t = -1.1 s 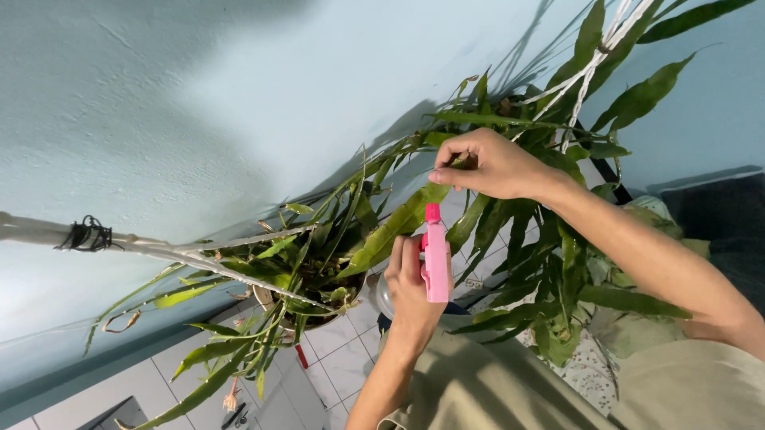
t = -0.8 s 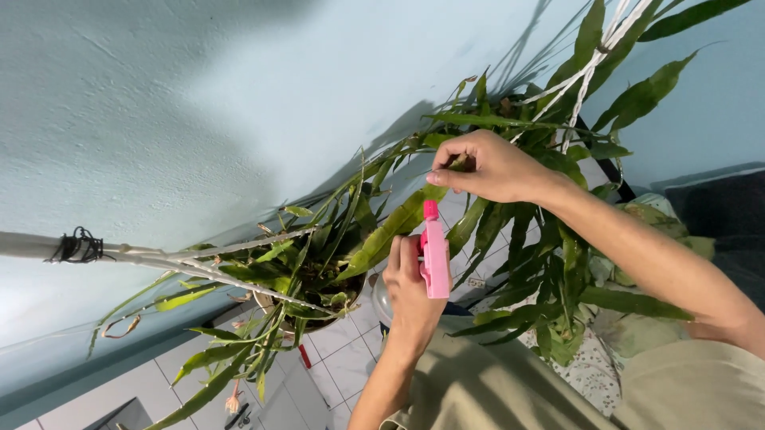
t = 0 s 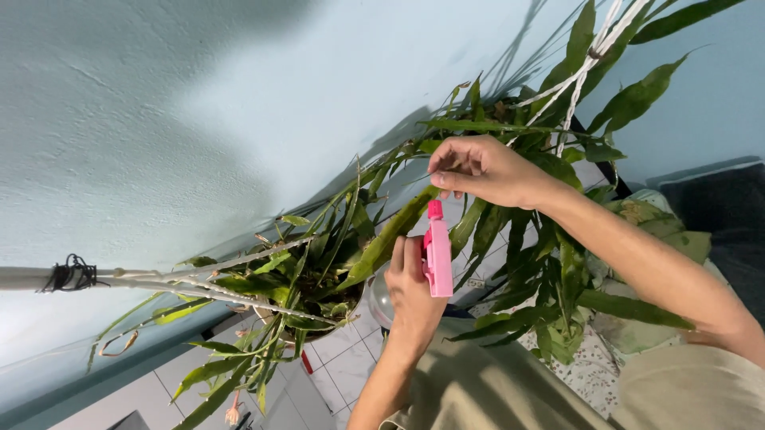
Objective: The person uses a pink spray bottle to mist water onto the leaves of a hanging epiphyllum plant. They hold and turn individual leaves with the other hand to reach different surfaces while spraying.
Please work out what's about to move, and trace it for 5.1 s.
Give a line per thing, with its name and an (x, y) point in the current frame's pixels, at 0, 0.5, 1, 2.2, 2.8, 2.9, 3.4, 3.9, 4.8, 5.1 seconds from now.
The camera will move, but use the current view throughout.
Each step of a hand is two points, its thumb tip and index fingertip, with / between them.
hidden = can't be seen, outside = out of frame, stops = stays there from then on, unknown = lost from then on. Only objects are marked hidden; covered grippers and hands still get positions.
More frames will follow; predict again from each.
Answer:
pink spray bottle: (438, 254) (445, 252) (447, 255) (446, 245) (427, 233) (426, 230) (431, 212) (432, 192) stops
long green epiphyllum leaf: (388, 236) (391, 235) (390, 233) (389, 229) (371, 218) stops
left hand: (428, 256)/(430, 250) (430, 253)/(435, 247) (435, 252)/(437, 236) (457, 231)/(449, 227) (437, 219)/(429, 219) (435, 216)/(428, 217) (437, 205)/(430, 202) (442, 188)/(430, 195) (434, 187)/(421, 192) (437, 185)/(424, 186)
right hand: (435, 180)/(429, 178) (445, 178)/(444, 179) (436, 170)/(440, 176) (445, 160)/(430, 168) (425, 162)/(411, 145) (413, 163)/(397, 147) (433, 148)/(430, 151) (436, 137)/(433, 152) stops

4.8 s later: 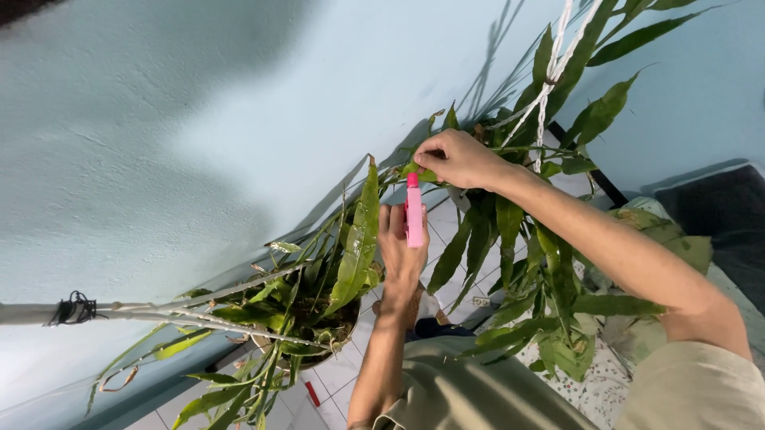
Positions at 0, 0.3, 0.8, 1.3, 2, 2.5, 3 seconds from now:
pink spray bottle: (414, 215) (415, 215) (410, 214) (411, 216) (419, 226) (421, 248) (430, 235)
left hand: (421, 208)/(410, 214) (423, 206)/(411, 208) (420, 208)/(409, 215) (421, 208)/(412, 217) (432, 216)/(425, 214) (442, 236)/(439, 222) (441, 232)/(444, 226)
right hand: (420, 158)/(416, 175) (420, 160)/(415, 173) (419, 165)/(411, 172) (419, 167)/(413, 175) (447, 180)/(454, 194) (520, 230)/(522, 235) unknown

